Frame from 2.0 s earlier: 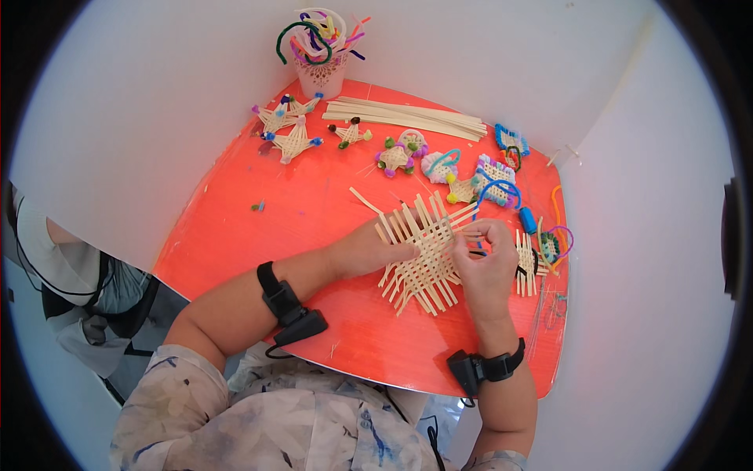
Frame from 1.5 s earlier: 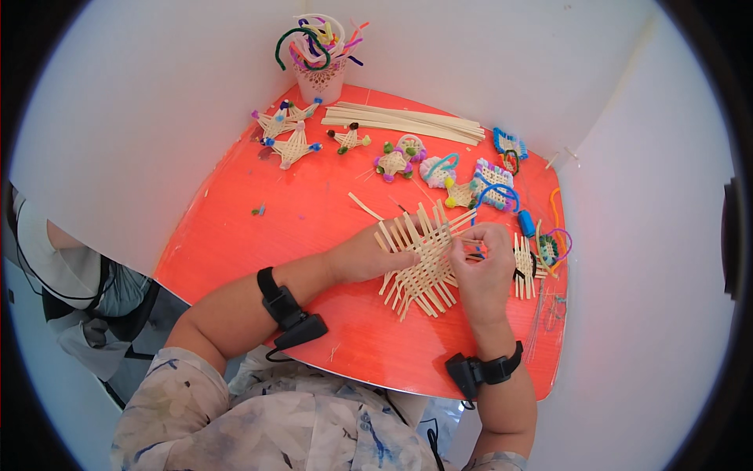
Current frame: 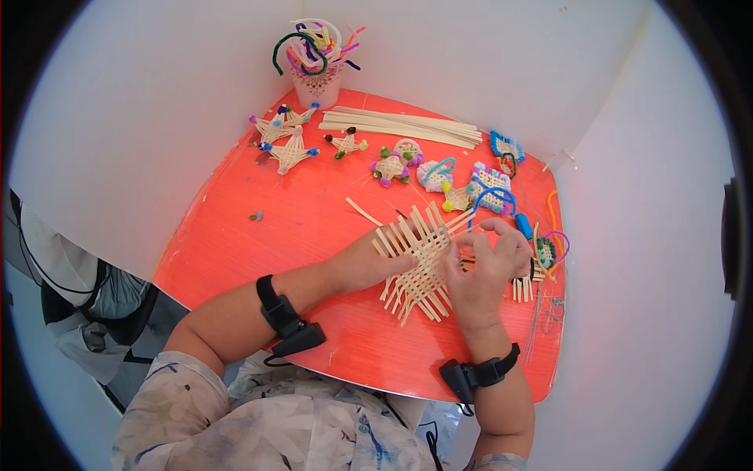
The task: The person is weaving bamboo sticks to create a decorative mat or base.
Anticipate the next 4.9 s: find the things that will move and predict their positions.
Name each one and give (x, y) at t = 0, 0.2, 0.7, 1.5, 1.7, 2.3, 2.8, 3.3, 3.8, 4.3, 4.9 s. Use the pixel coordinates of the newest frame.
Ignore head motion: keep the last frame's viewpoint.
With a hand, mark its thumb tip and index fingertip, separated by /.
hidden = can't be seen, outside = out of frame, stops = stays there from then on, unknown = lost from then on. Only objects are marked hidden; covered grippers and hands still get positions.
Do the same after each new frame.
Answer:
right hand: (460, 249)/(462, 248) (460, 249)/(462, 248) (461, 250)/(465, 247) (461, 244)/(471, 243) (461, 245)/(471, 243) (458, 250)/(465, 252) (456, 250)/(464, 253) (462, 245)/(483, 232) (464, 248)/(478, 242) (462, 249)/(474, 243) (458, 251)/(467, 249)

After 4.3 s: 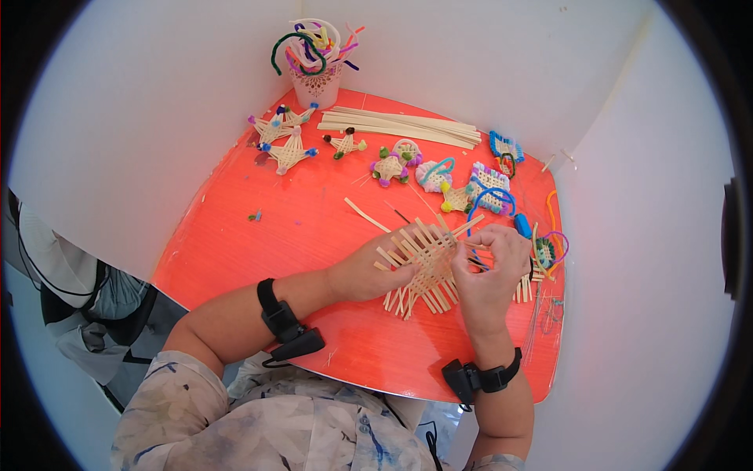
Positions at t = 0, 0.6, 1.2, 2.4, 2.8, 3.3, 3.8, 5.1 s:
left hand: (419, 269)/(437, 236) (421, 272)/(437, 236) (415, 268)/(431, 239) (416, 275)/(434, 260) (418, 275)/(439, 260) (417, 275)/(436, 258) (417, 275)/(437, 256) (418, 279)/(431, 269)
right hand: (461, 249)/(473, 244) (457, 252)/(466, 249) (489, 233)/(491, 233) (462, 255)/(474, 248) (462, 256)/(474, 247) (462, 254)/(477, 245) (461, 255)/(472, 249) (459, 254)/(468, 253)

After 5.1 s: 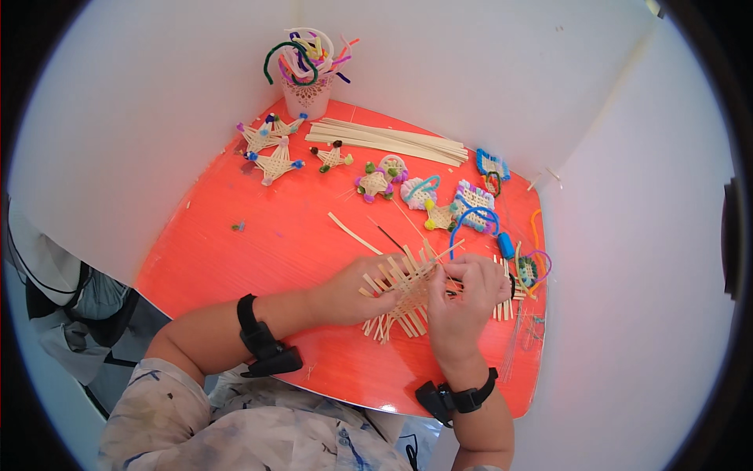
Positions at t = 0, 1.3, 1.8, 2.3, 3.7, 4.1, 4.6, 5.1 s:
large woven bamboo mat: (409, 291) (408, 281) (414, 293) (414, 297) (414, 306) (412, 307) (412, 296) (408, 298)
left hand: (399, 297)/(412, 287) (395, 286)/(411, 257) (393, 296)/(413, 284) (395, 302)/(421, 286) (396, 310)/(428, 287) (400, 314)/(426, 288) (398, 300)/(422, 270) (397, 301)/(419, 275)
right hand: (441, 272)/(450, 273) (445, 271)/(455, 266) (448, 266)/(459, 257) (450, 277)/(467, 271) (447, 283)/(460, 283) (445, 283)/(457, 284) (453, 280)/(461, 277) (438, 281)/(445, 281)

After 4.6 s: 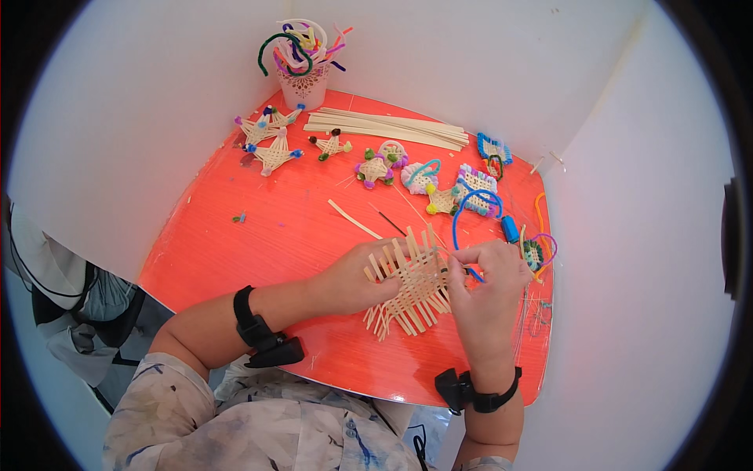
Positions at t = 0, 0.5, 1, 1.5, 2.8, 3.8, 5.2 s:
large woven bamboo mat: (415, 281) (411, 284) (401, 272) (394, 275) (409, 240) (401, 233) (398, 239)
left hand: (401, 286)/(425, 255) (400, 287)/(422, 260) (388, 268)/(403, 250) (389, 231)/(405, 252) (388, 232)/(399, 228) (382, 227)/(389, 231) (375, 232)/(391, 236)
right hand: (456, 264)/(464, 261) (441, 266)/(448, 265) (439, 257)/(448, 241) (436, 248)/(438, 263) (444, 238)/(442, 232) (447, 238)/(447, 244) (443, 244)/(446, 248)

